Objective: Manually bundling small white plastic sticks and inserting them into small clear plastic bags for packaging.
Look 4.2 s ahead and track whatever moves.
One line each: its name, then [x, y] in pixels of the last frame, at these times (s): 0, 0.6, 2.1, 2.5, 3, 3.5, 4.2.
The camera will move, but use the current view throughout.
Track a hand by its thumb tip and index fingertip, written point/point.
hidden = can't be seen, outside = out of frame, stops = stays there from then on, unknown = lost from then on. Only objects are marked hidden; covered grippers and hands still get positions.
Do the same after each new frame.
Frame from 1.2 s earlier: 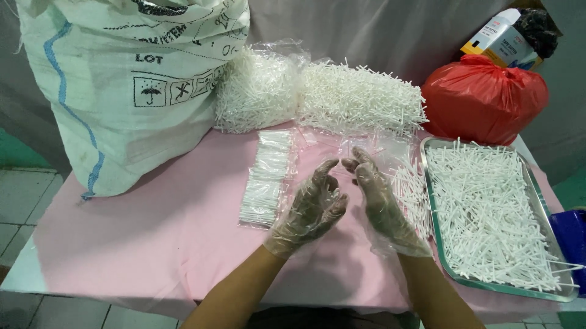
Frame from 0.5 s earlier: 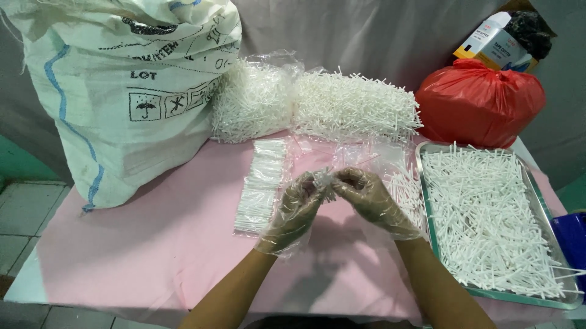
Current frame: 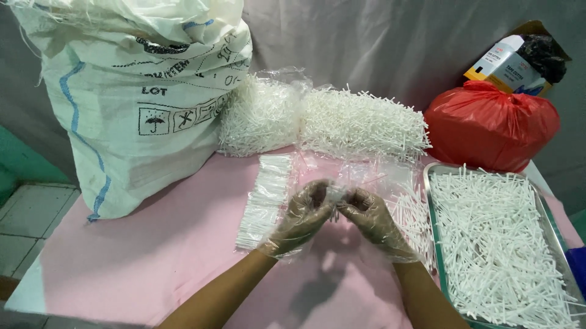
left hand: [339, 206]/[336, 180] [326, 228]/[347, 250] [302, 224]/[309, 214] [326, 214]/[333, 205] [324, 211]/[322, 210] [337, 203]/[332, 199] [332, 207]/[330, 202]
right hand: [337, 202]/[337, 195] [335, 206]/[338, 198] [347, 217]/[338, 208] [335, 201]/[339, 188] [345, 206]/[346, 199] [336, 204]/[344, 182] [346, 213]/[355, 190]

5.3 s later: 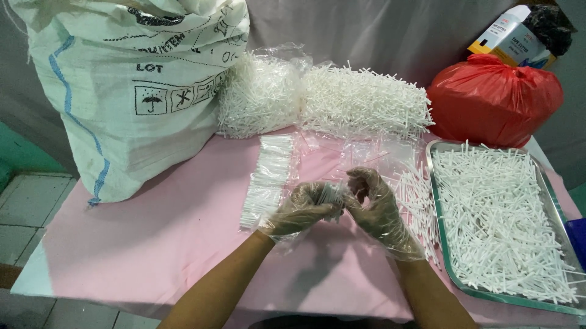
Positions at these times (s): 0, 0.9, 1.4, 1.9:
left hand: [340, 189]/[340, 190] [335, 190]/[336, 199] [338, 192]/[340, 205] [339, 194]/[340, 209]

